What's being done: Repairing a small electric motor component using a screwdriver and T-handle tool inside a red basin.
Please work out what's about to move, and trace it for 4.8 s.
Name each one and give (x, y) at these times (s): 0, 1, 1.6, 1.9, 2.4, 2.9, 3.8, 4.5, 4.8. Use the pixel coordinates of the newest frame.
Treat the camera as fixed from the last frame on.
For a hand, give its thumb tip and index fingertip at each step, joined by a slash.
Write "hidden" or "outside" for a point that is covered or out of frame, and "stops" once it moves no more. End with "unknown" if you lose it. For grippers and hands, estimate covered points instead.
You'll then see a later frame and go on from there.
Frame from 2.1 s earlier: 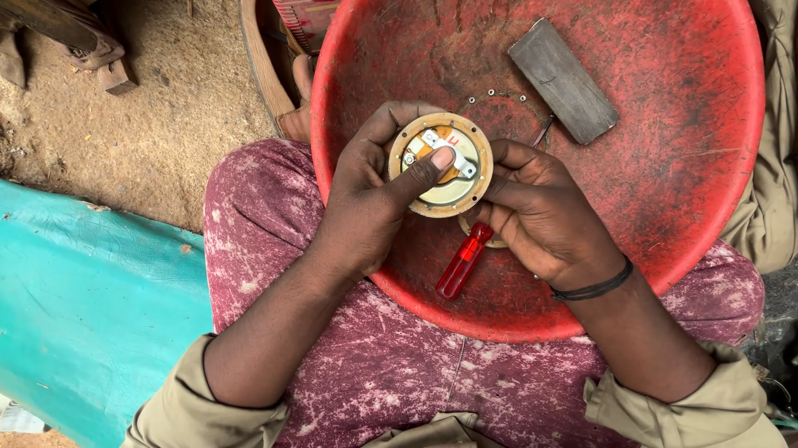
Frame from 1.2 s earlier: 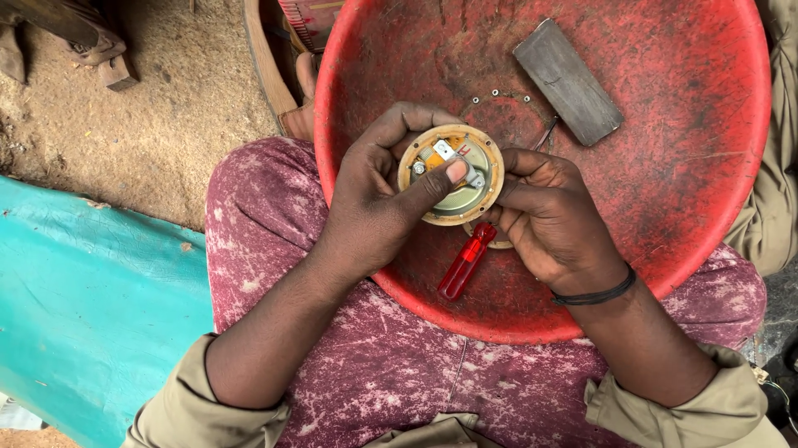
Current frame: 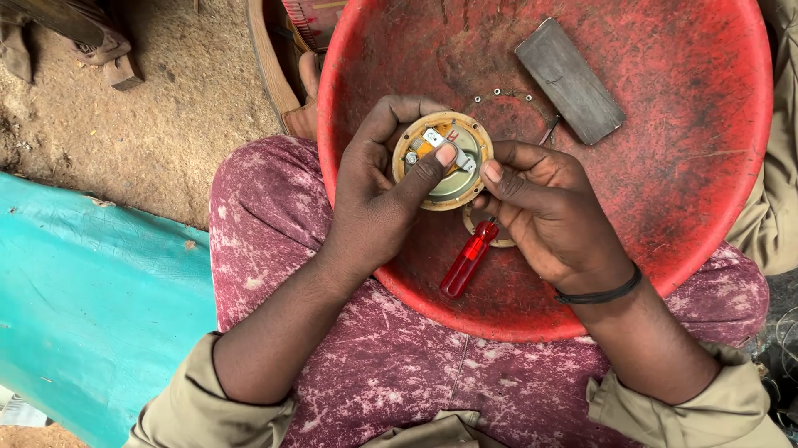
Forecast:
round brass-rimmed motor housing: (443, 161) (449, 166) (452, 172) (450, 176) (454, 181) (462, 186) (457, 182) (450, 178) (447, 182)
left hand: (449, 150)/(443, 118) (460, 160)/(451, 129) (464, 162)/(456, 133) (463, 165)/(457, 127) (462, 168)/(463, 132) (469, 174)/(469, 138) (477, 177)/(471, 134) (443, 149)/(439, 138) (436, 153)/(471, 155)
right hand: (492, 167)/(469, 162) (498, 170)/(477, 155) (497, 183)/(477, 157) (488, 189)/(473, 161) (491, 186)/(486, 181) (510, 172)/(476, 164) (524, 151)/(487, 173) (500, 174)/(465, 169) (502, 172)/(484, 183)

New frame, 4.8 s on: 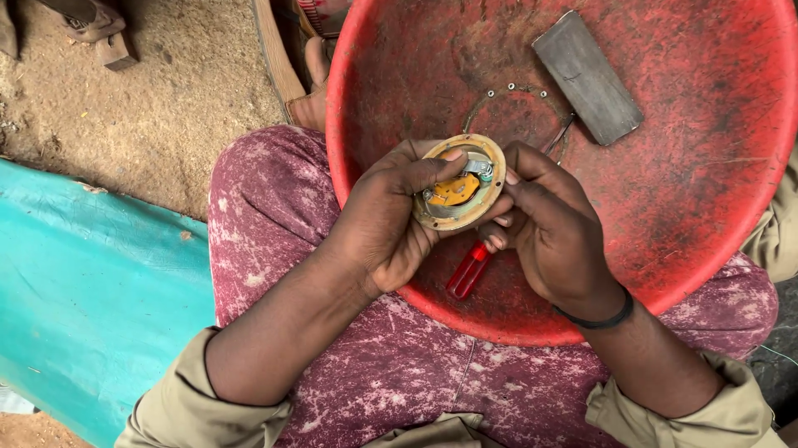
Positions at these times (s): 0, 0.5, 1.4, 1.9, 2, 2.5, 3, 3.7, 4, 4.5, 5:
round brass-rimmed motor housing: (459, 183) (460, 177) (458, 179) (462, 179) (463, 181) (465, 178) (454, 167) (437, 149) (446, 167) (462, 180) (459, 184)
small metal nut: hidden hidden hidden hidden hidden hidden hidden hidden hidden (486, 151) (466, 159)
left hand: (451, 153)/(485, 156) (443, 161)/(470, 130) (443, 149)/(468, 143) (446, 148)/(473, 136) (449, 149)/(472, 139) (457, 161)/(471, 127) (454, 161)/(453, 109) (433, 136)/(425, 102) (450, 157)/(459, 114) (471, 172)/(468, 113) (470, 177)/(468, 116)
right hand: (515, 174)/(496, 185) (512, 176)/(491, 183) (511, 173)/(491, 179) (496, 192)/(496, 163) (495, 195)/(492, 164) (517, 174)/(491, 171) (580, 121)/(563, 126) (478, 182)/(479, 170) (477, 181)/(474, 161) (498, 153)/(503, 148) (470, 161)/(476, 152)

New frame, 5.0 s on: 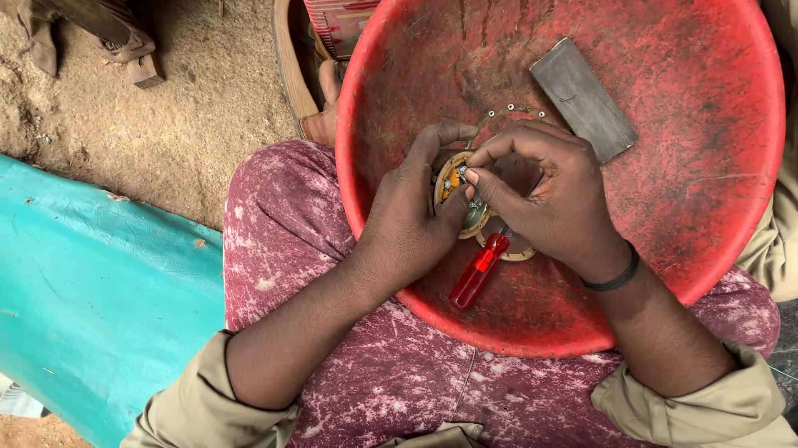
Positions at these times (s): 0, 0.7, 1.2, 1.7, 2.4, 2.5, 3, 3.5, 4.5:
round brass-rimmed motor housing: (459, 194) (450, 187) (457, 185) (474, 199) (399, 194) (358, 190) (200, 198) (285, 174) (444, 286)
left hand: (469, 188)/(467, 130) (463, 185)/(459, 124) (470, 188)/(466, 125) (479, 199)/(487, 131) (399, 170)/(409, 149) (352, 168)/(361, 147) (184, 183)/(183, 161) (268, 157)/(271, 138) (439, 297)/(469, 242)
right hand: (469, 173)/(474, 164) (462, 175)/(473, 172) (472, 174)/(482, 166) (487, 182)/(499, 177) outside (779, 220)/(768, 251) (611, 211)/(604, 196) (617, 165)/(600, 158) outside

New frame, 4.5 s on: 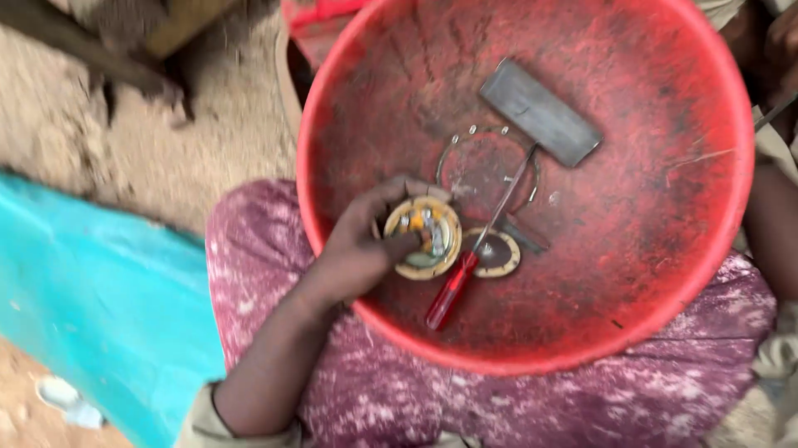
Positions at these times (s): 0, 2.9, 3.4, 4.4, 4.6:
T-handle socket wrench: hidden (599, 206) (594, 211) (593, 226) (598, 213)
left hand: (419, 245)/(442, 203) (439, 226)/(434, 209) stops
right hand: (703, 110)/(698, 107) (745, 220)/(714, 204) (701, 232)/(668, 227) (693, 247)/(667, 226) (692, 236)/(677, 205)

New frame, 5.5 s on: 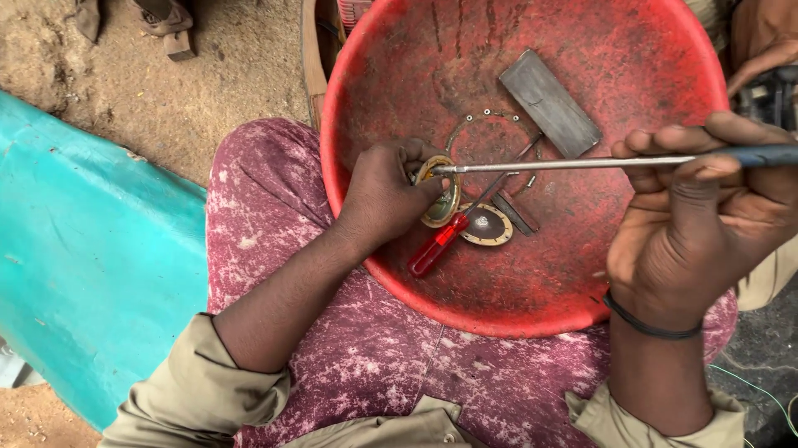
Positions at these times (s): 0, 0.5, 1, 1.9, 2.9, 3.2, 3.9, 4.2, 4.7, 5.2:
round brass-rimmed motor housing: (438, 190) (417, 159) (394, 132) (374, 119) (375, 120) (378, 118) (379, 128) (376, 126) (381, 127) (381, 114)
T-handle socket wrench: (642, 162) (634, 147) (608, 169) (587, 179) (596, 153) (593, 163) (592, 173) (572, 176) (657, 166) (589, 191)
left hand: (444, 186)/(440, 166) (420, 157)/(422, 132) (390, 128)/(396, 93) (372, 113)/(380, 73) (374, 112)/(380, 77) (377, 114)/(385, 78) (381, 124)/(391, 94) (381, 110)/(384, 81) (382, 114)/(373, 83) (362, 111)/(372, 82)
right hand: (704, 155)/(720, 132) outside/(782, 129) outside/(757, 200) (721, 192)/(726, 155) (716, 221)/(729, 153) (712, 198)/(726, 164) (655, 205)/(700, 186) (746, 181)/(675, 218) (785, 170)/(726, 199) (678, 162)/(686, 133)

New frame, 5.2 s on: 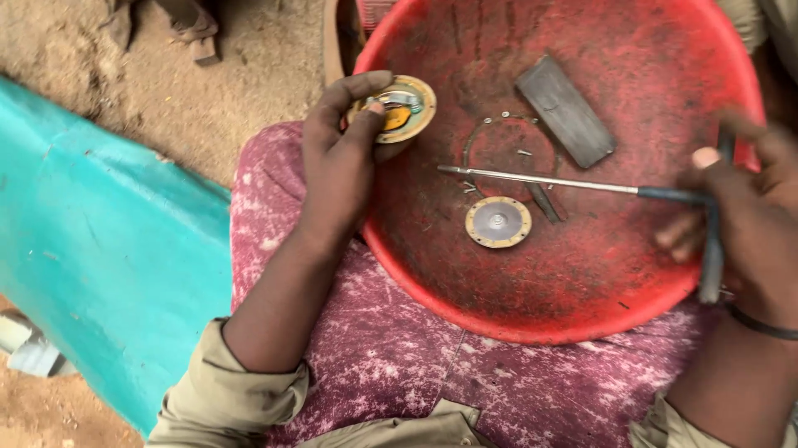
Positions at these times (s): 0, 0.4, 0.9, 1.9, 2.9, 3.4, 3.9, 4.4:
round brass-rimmed motor housing: (394, 109) (401, 112) (420, 139) (432, 156) (427, 145) (430, 149) (445, 165) (526, 244)
T-handle socket wrench: (611, 188) (562, 212) (562, 211) (564, 207) (564, 207) (562, 205) stops
left hand: (375, 107)/(385, 78) (379, 106)/(393, 84) (417, 142)/(420, 90) (426, 154)/(437, 101) (421, 144)/(434, 93) (422, 147)/(437, 102) (443, 170)/(456, 107) (506, 235)/(563, 205)
right hand: (710, 157)/(720, 126) (603, 218)/(621, 215) (599, 209)/(618, 201) (600, 218)/(620, 194) (601, 218)/(624, 193) (599, 218)/(625, 192) (601, 201)/(639, 163) (564, 239)/(561, 207)

